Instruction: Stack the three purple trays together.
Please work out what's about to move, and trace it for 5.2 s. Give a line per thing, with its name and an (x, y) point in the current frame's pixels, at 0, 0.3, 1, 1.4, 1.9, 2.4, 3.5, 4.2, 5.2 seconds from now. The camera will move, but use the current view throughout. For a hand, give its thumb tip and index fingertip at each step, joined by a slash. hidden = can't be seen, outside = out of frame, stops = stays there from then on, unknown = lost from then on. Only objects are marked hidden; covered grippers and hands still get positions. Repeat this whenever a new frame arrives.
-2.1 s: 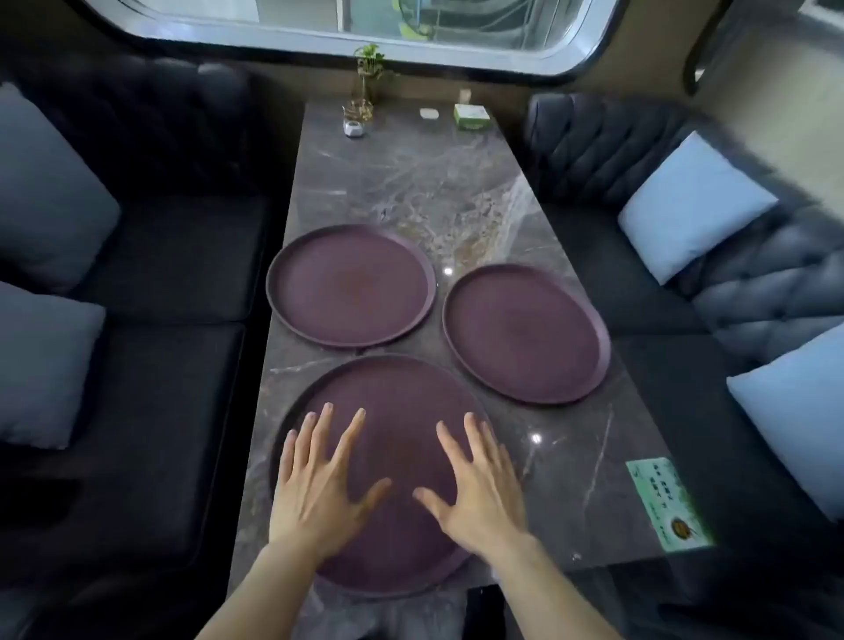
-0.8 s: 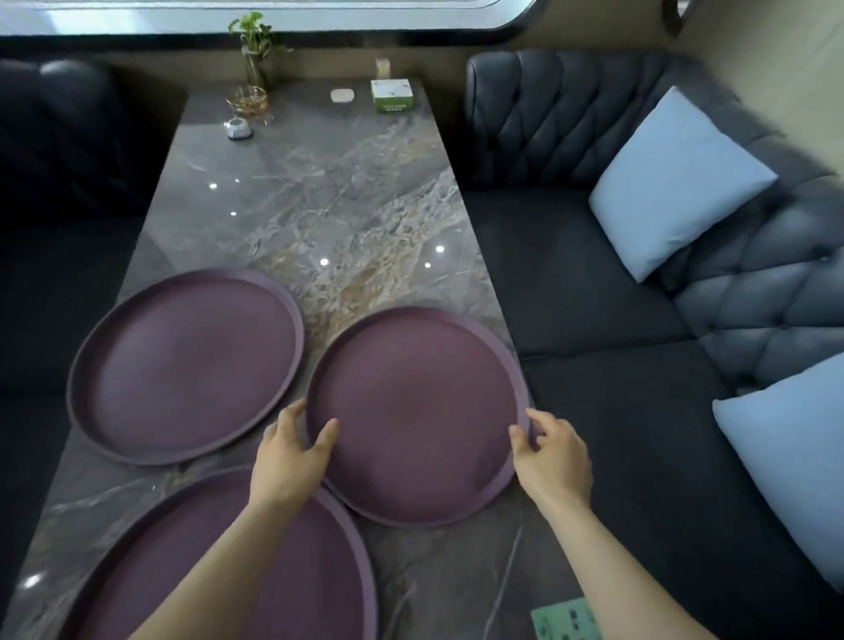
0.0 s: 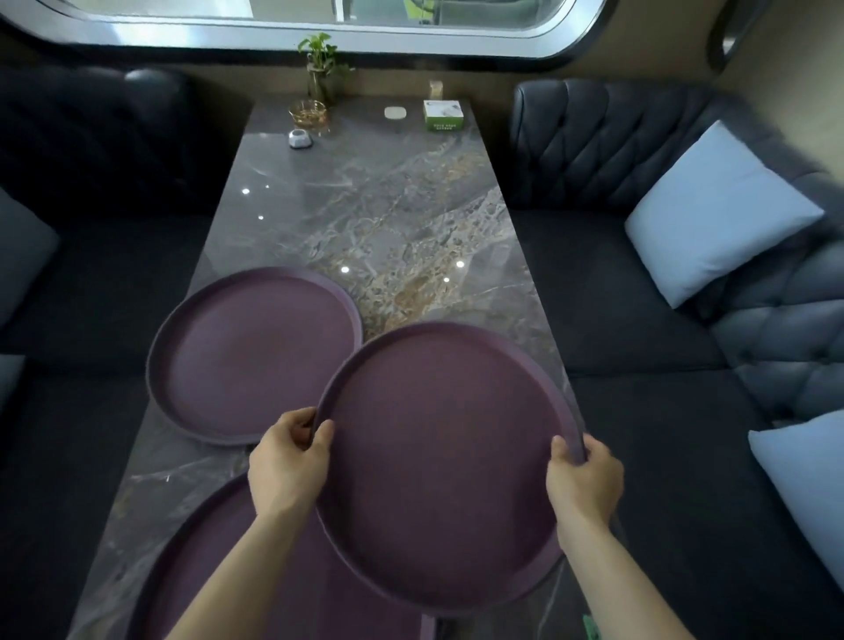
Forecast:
round purple tray: (448, 465) (318, 577) outside outside outside (295, 603) (295, 603) hidden hidden
round purple tray: (253, 355) (253, 355) (253, 355) (253, 355) (253, 355) (253, 355) (301, 440) (339, 615) (339, 615)
left hand: (326, 420)/(314, 409) (184, 515)/(177, 508) (127, 620)/(131, 576) (128, 624)/(135, 586) (173, 620)/(168, 596) (151, 452)/(146, 456) (180, 459)/(163, 418) (215, 612)/(205, 562) (209, 614)/(196, 559)
right hand: (559, 439)/(580, 438) (466, 544)/(473, 538) (426, 630)/(429, 599) (426, 628)/(440, 592) (462, 606)/(473, 572) (378, 430)/(380, 420) (427, 420)/(436, 424) (483, 629)/outside (478, 635)/outside

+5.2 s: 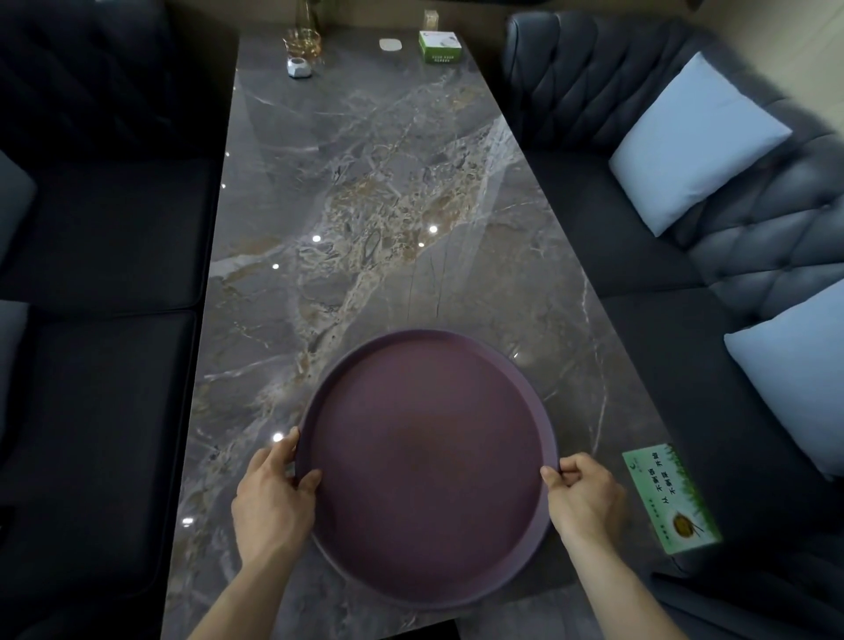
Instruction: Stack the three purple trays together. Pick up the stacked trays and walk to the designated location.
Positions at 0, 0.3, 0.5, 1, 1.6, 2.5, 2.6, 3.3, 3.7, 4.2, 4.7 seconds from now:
round purple tray: (426, 465) (427, 464) (426, 465) (421, 463) (246, 60) hidden hidden hidden hidden hidden hidden
left hand: (315, 470)/(293, 429) (319, 472)/(299, 432) (318, 471)/(300, 432) (329, 426)/(290, 432) outside unknown
right hand: (545, 469)/(554, 476) (545, 469)/(554, 478) (545, 470)/(554, 478) (515, 434)/(547, 440) outside unknown

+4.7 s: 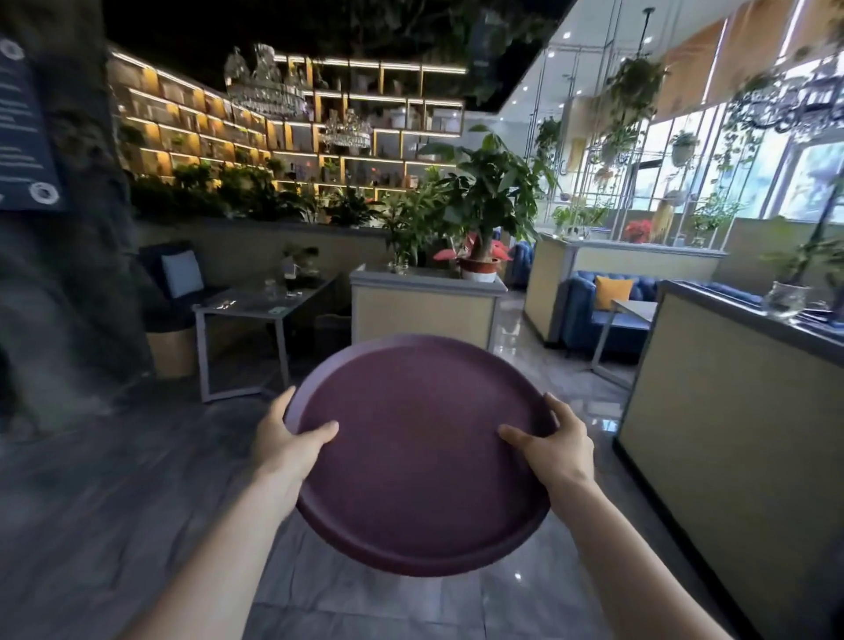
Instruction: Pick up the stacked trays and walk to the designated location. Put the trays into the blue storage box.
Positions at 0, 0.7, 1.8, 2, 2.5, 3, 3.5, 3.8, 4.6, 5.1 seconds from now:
round purple tray: (421, 449) (395, 375) (423, 338) (423, 346) (421, 376) stops
left hand: (337, 422)/(295, 385) (349, 356)/(326, 336) (396, 328)/(381, 317) (398, 337)/(383, 336) (398, 371)/(385, 371) stops
right hand: (500, 429)/(545, 396) (440, 363)/(472, 348) (452, 337)/(468, 338) (454, 345)/(466, 348) (453, 373)/(463, 376) (453, 378)/(464, 381) (458, 380)/(457, 380) stops

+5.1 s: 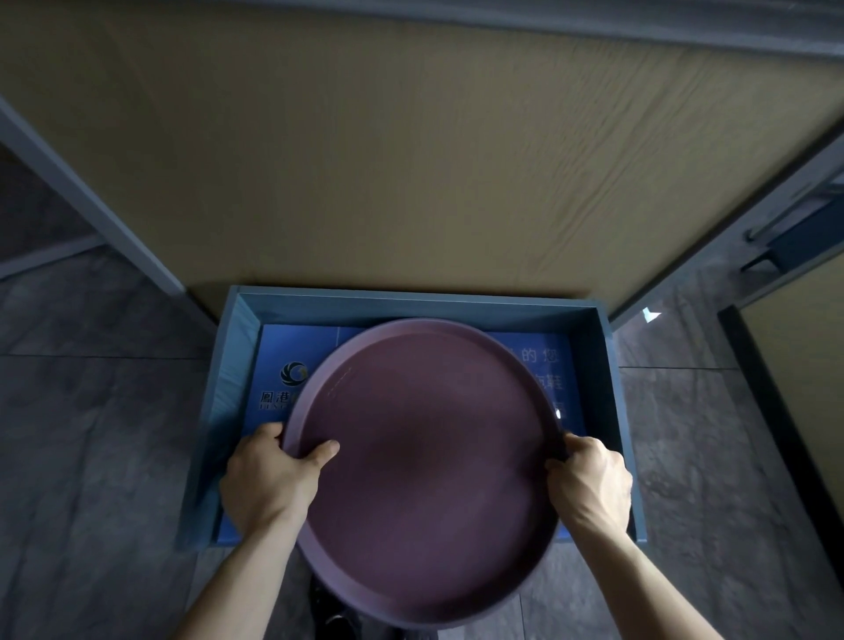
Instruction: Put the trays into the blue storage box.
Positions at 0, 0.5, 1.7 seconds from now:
left hand: (339, 441)/(300, 450) (311, 435)/(292, 421) (412, 518)/(377, 415)
right hand: (563, 464)/(553, 455) (562, 467)/(556, 445) (439, 523)/(483, 422)

